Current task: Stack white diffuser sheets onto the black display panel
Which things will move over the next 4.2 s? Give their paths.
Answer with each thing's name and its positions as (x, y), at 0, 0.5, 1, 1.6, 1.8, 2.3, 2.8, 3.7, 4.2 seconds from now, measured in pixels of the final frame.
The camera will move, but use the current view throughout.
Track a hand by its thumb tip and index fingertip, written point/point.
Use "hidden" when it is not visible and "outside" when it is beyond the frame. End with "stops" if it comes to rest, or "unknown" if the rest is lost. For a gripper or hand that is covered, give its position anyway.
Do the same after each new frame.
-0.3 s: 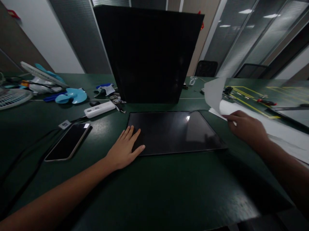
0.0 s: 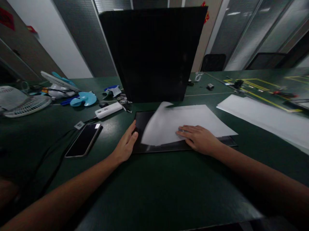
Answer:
matte white diffuser sheet: (186, 124) (182, 129) (177, 127) stops
translucent white diffuser sheet: (268, 118) (268, 118) (268, 118) (268, 118) (268, 118) (268, 118) (266, 117) (256, 115) (271, 116)
left hand: (136, 131)/(135, 121) (142, 138)/(145, 134) (147, 143)/(147, 132) (151, 153)/(151, 134) unknown
right hand: (186, 138)/(177, 132) (207, 119)/(208, 112) (213, 116)/(213, 114) (209, 122)/(207, 118) (209, 122)/(206, 119) (208, 120)/(207, 116) (237, 113)/(251, 111) (238, 118)/(240, 116) (243, 110)/(245, 112)

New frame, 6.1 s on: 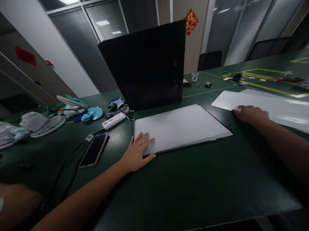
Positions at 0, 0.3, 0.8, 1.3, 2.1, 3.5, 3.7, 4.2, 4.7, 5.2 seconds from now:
glossy white sheet: (263, 109) (260, 110) (257, 111) (235, 98) (197, 125) (176, 128) (176, 128) (176, 128) (176, 128) hidden
matte white diffuser sheet: hidden (284, 104) (284, 104) (284, 104) (284, 104) (284, 104) (279, 109) (281, 113) (199, 124) (191, 125)
right hand: (232, 109)/(238, 108) (229, 109)/(237, 107) (225, 109)/(235, 107) (225, 102)/(232, 96) (214, 113)/(219, 111) (229, 105)/(232, 101) (242, 106)/(258, 105) (244, 104)/(247, 107) (195, 142)/(188, 137) (222, 109)/(228, 110)

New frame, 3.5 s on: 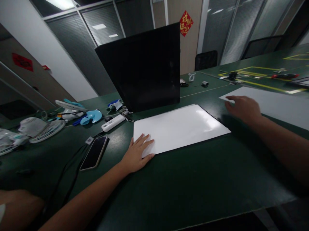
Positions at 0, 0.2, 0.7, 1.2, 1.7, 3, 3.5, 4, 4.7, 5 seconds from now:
matte white diffuser sheet: (270, 105) (270, 105) (272, 109) (195, 122) (189, 125) (175, 128) stops
left hand: (153, 155)/(153, 141) (154, 155)/(154, 140) (154, 155)/(154, 140) (154, 155)/(151, 134) (154, 155)/(153, 140) (152, 156)/(155, 142) stops
right hand: (225, 103)/(228, 99) (238, 103)/(254, 103) (240, 102)/(243, 104) (194, 141)/(187, 137) (219, 108)/(225, 109) (210, 114)/(208, 114) stops

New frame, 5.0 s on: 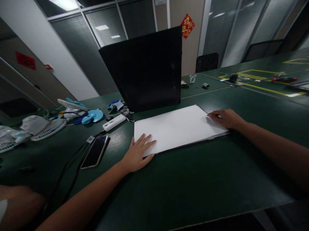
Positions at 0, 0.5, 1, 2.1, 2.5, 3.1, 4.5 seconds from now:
black display panel: (176, 130) (176, 130) (176, 130) (176, 130) (176, 130) (176, 130) (181, 126)
matte white diffuser sheet: (176, 128) (176, 128) (176, 128) (176, 128) (176, 128) (176, 128) (181, 122)
left hand: (153, 155)/(156, 141) (153, 155)/(156, 142) (153, 155)/(156, 142) (153, 155)/(156, 141) (153, 155)/(156, 142) (153, 155)/(156, 141) (156, 158)/(153, 136)
right hand: (210, 116)/(209, 116) (210, 116)/(209, 117) (210, 116)/(209, 116) (210, 116)/(209, 117) (211, 116)/(209, 116) (211, 116)/(209, 117) (220, 105)/(215, 100)

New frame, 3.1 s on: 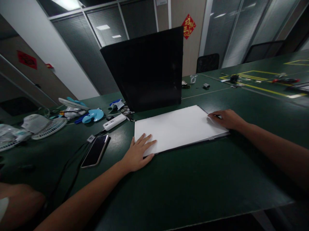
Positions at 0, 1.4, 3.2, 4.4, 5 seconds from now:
black display panel: (176, 130) (181, 126) (244, 133) (210, 144) (182, 137)
matte white diffuser sheet: (176, 128) (181, 122) (244, 124) (262, 105) (198, 126)
left hand: (153, 155)/(156, 141) (156, 158)/(153, 136) (191, 126)/(199, 123) (158, 163)/(174, 153) (153, 160)/(167, 151)
right hand: (211, 117)/(209, 117) (220, 106)/(215, 101) (260, 137)/(249, 123) (257, 111)/(258, 110) (213, 144)/(196, 141)

